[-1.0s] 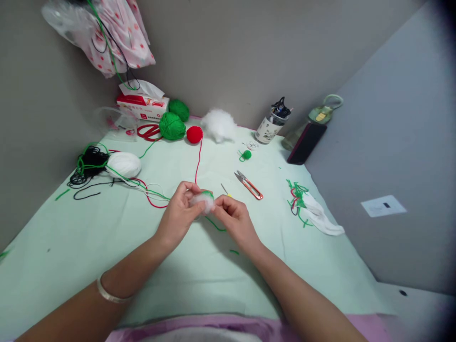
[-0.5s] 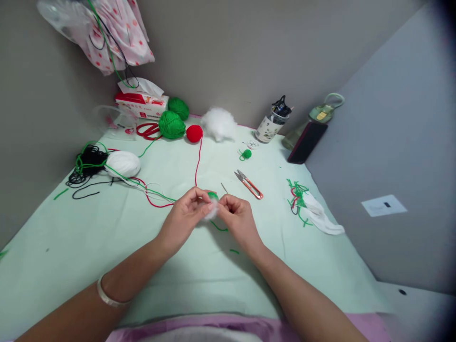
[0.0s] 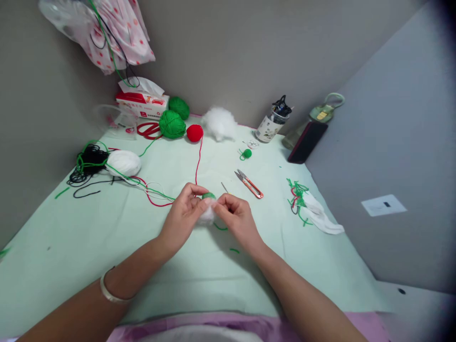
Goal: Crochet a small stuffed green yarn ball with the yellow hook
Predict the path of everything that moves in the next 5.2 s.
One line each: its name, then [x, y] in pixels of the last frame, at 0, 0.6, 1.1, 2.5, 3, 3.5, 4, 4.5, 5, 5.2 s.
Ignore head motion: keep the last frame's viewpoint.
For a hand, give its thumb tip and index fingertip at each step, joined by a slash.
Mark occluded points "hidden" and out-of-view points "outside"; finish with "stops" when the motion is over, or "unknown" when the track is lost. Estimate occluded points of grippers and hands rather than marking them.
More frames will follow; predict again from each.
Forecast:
left hand: [212, 198]/[206, 195] [208, 198]/[201, 195] [203, 190]/[210, 192] [214, 200]/[209, 193] [212, 200]/[209, 196] [209, 198]/[204, 193] [210, 198]/[204, 191] [214, 201]/[212, 194] stops
right hand: [212, 203]/[221, 214] [207, 213]/[210, 223] [215, 198]/[219, 215] [213, 203]/[223, 218] [211, 203]/[220, 215] [208, 217]/[208, 226] [220, 200]/[223, 204] [213, 204]/[222, 216] [210, 208]/[216, 219] [210, 206]/[222, 217]

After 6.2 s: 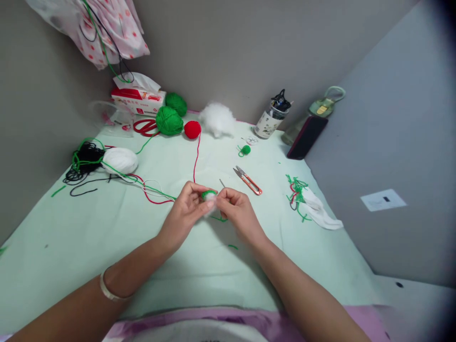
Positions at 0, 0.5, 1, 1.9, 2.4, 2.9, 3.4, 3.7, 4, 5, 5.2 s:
left hand: [213, 198]/[207, 194] [209, 198]/[203, 196] [214, 203]/[213, 191] [209, 198]/[206, 195] [207, 200]/[206, 197] [209, 198]/[206, 194] [207, 195]/[215, 188] [211, 197]/[207, 188] [211, 199]/[206, 192] [206, 199]/[213, 187] [212, 199]/[214, 181]
right hand: [212, 198]/[220, 208] [205, 199]/[214, 214] [215, 193]/[223, 208] [206, 204]/[215, 217] [204, 200]/[213, 215] [206, 206]/[214, 219] [210, 197]/[220, 210] [209, 199]/[218, 214] [207, 200]/[214, 215] [206, 200]/[218, 214] [212, 192]/[223, 210]

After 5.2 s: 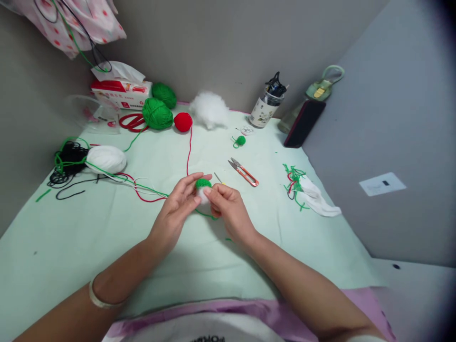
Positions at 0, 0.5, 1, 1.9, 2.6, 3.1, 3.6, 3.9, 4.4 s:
green crocheted ball with trailing yarn: [204, 184] [202, 187] [196, 185] [200, 186] [196, 187] [202, 188] [194, 189] [199, 189] [192, 193]
left hand: [204, 194]/[205, 175] [206, 190]/[205, 182] [202, 188]/[199, 181] [204, 190]/[201, 182] [202, 188]/[202, 181] [208, 192]/[204, 184] [202, 188]/[196, 183] [206, 191]/[202, 185] [199, 193]/[196, 188]
right hand: [204, 187]/[216, 204] [205, 189]/[205, 206] [200, 195]/[197, 213] [203, 189]/[202, 206] [199, 198]/[202, 213] [203, 190]/[209, 205] [201, 199]/[200, 215] [202, 190]/[209, 209] [201, 206]/[197, 213]

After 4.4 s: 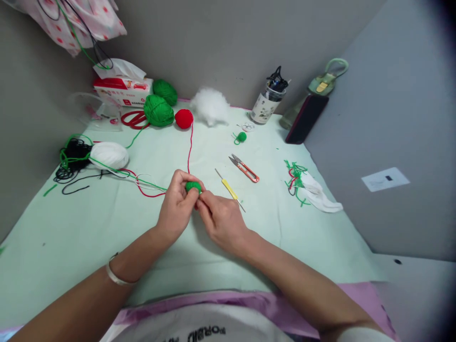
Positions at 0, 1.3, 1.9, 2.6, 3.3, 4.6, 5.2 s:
green crocheted ball with trailing yarn: [193, 188] [204, 184] [197, 187] [194, 177] [201, 185] [190, 178] [190, 178]
left hand: [200, 188]/[196, 183] [210, 185]/[205, 180] [204, 187]/[198, 182] [198, 180]/[194, 171] [206, 192]/[203, 180] [195, 179]/[196, 172] [195, 178]/[197, 173]
right hand: [201, 201]/[198, 208] [211, 188]/[211, 199] [205, 200]/[201, 206] [197, 202]/[197, 211] [199, 188]/[205, 206] [195, 199]/[197, 212] [188, 209]/[194, 223]

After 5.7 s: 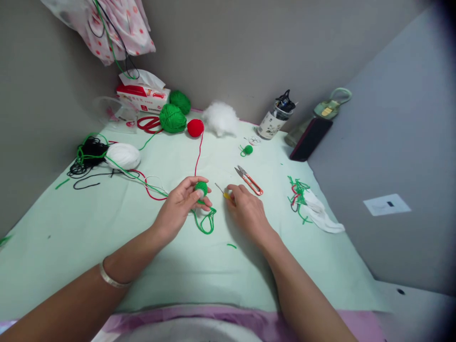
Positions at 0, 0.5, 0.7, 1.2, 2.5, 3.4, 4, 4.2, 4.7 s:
green crocheted ball with trailing yarn: [201, 189] [201, 188] [201, 187] [202, 188] [204, 190] [204, 190] [204, 192] [192, 179] [204, 183]
yellow crochet hook: [228, 197] [228, 213] [223, 218] [227, 222] [233, 222] [234, 231] [227, 262] [219, 200] [231, 186]
left hand: [207, 189]/[207, 183] [207, 190]/[208, 181] [207, 191]/[208, 180] [207, 191]/[209, 180] [208, 195]/[210, 182] [205, 193]/[211, 187] [201, 190]/[213, 184] [195, 180]/[200, 173] [208, 185]/[207, 179]
right hand: [232, 200]/[226, 194] [222, 196]/[208, 205] [216, 200]/[202, 212] [214, 201]/[203, 214] [215, 199]/[210, 211] [209, 203]/[205, 215] [202, 237]/[185, 260] [220, 205]/[215, 210] [212, 197]/[212, 211]

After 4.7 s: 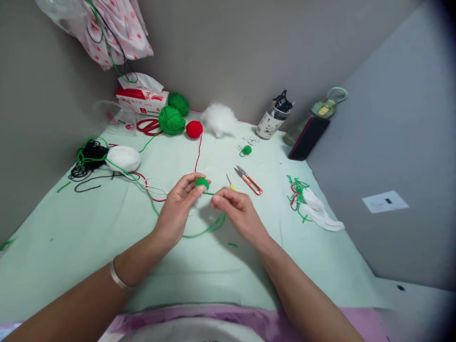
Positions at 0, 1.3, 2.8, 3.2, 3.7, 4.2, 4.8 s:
green crocheted ball with trailing yarn: [202, 183] [203, 198] [218, 189] [219, 191] [217, 195] [217, 195] [209, 191]
left hand: [207, 186]/[206, 180] [212, 200]/[204, 194] [214, 196]/[210, 193] [213, 196]/[211, 207] [216, 204]/[213, 215] [217, 204]/[213, 215] [215, 195]/[211, 187]
right hand: [210, 197]/[211, 211] [210, 207]/[216, 220] [218, 193]/[218, 184] [216, 196]/[217, 187] [218, 198]/[214, 192] [217, 197]/[211, 189] [220, 194]/[217, 181]

